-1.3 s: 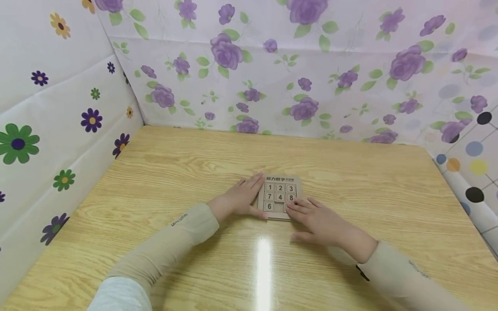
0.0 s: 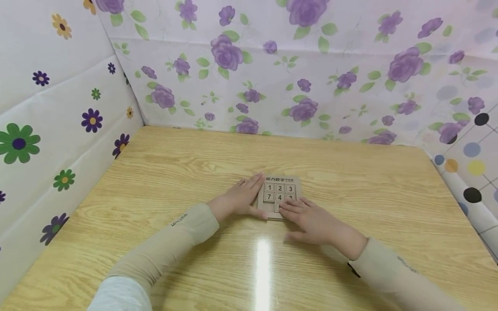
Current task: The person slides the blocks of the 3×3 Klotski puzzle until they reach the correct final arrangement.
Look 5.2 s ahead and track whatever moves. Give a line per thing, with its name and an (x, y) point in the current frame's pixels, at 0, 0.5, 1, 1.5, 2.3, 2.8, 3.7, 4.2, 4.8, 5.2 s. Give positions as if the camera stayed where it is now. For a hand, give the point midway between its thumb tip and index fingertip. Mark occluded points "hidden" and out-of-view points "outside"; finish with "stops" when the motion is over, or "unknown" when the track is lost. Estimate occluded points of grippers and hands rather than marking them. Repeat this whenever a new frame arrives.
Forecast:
wooden number 8 tile: (290, 198) (290, 198) (290, 198) hidden hidden (290, 198) (279, 197) stops
wooden number 5 tile: hidden hidden hidden hidden hidden (291, 207) (290, 207) (290, 207) (290, 197) (290, 197)
wooden number 4 tile: (280, 197) (280, 197) (280, 197) (279, 197) (269, 196) stops
right hand: (278, 220) (269, 213) (268, 221) (273, 214) (267, 212) (285, 210) (280, 213) (286, 219) (277, 219) (279, 221)

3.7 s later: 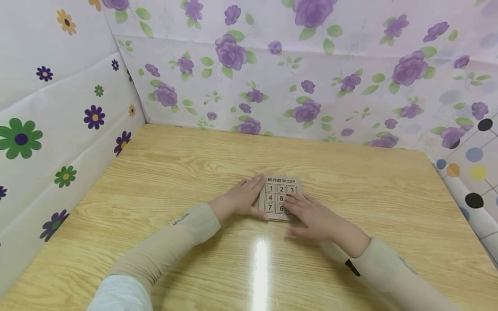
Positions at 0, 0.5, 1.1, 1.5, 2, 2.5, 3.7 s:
wooden number 5 tile: (292, 208) (292, 208) (292, 198) (292, 198) (292, 198) hidden (287, 197)

